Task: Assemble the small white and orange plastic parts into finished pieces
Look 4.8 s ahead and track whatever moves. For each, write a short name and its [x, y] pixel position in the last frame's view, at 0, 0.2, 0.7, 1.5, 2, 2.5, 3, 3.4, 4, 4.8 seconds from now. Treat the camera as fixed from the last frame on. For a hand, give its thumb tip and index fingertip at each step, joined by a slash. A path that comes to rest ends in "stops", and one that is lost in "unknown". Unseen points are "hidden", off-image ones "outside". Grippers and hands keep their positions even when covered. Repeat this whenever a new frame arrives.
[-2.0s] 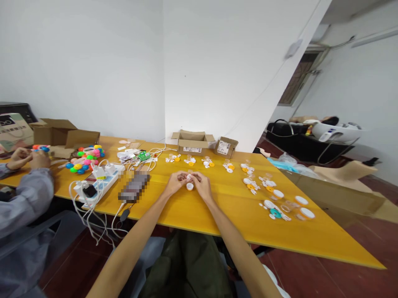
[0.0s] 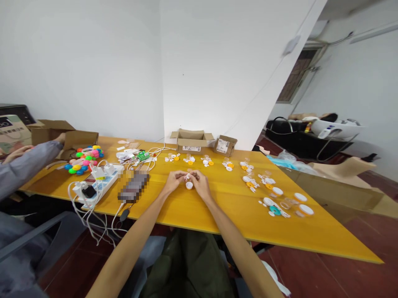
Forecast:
small white plastic figure piece: [188, 176] [188, 177] [188, 176] [193, 173] [195, 172] [191, 174] [189, 174] stops
left hand: [189, 178]/[188, 177] [189, 178]/[188, 176] [190, 178]/[188, 177] [185, 176]/[186, 175] [180, 178]/[183, 178] [182, 175]/[184, 175] [184, 174]/[185, 174] [184, 175]/[185, 173] [188, 177]/[189, 176] [188, 178]/[189, 176]

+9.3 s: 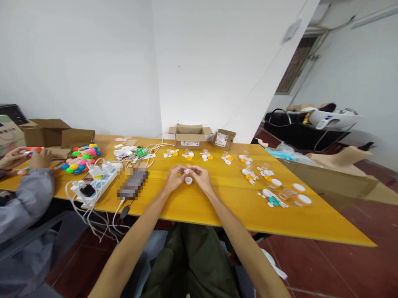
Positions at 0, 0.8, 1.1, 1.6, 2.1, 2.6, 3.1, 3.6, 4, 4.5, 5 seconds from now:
left hand: [189, 173]/[188, 172] [190, 174]/[190, 169] [192, 186]/[190, 177] [190, 183]/[189, 179] stops
right hand: [187, 171]/[186, 170] [189, 170]/[187, 165] [190, 170]/[188, 169] [187, 176]/[185, 175] [186, 177]/[184, 177] [186, 177]/[184, 178] stops

